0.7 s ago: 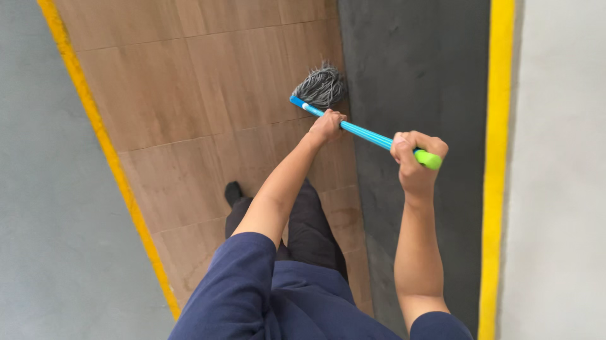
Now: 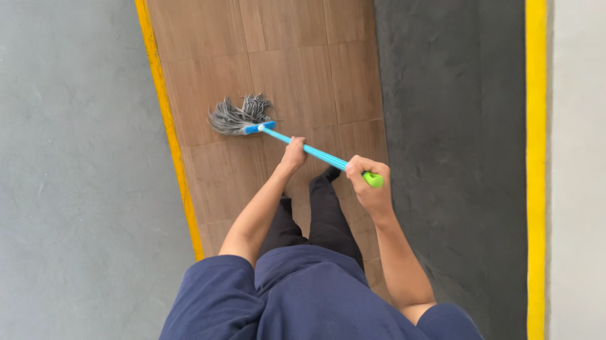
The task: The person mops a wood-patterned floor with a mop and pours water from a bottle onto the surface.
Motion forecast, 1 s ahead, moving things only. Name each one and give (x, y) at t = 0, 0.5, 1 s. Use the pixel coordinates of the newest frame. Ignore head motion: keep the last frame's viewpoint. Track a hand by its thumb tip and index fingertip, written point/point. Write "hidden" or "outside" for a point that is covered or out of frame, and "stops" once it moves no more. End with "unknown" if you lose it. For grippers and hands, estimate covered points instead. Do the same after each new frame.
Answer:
string mop with blue handle: (295, 144) (344, 72) (341, 60)
left hand: (308, 148)/(309, 142) (337, 89)/(333, 88) (358, 102)/(348, 113)
right hand: (349, 167)/(354, 180) (359, 123)/(362, 126) (343, 122)/(349, 112)

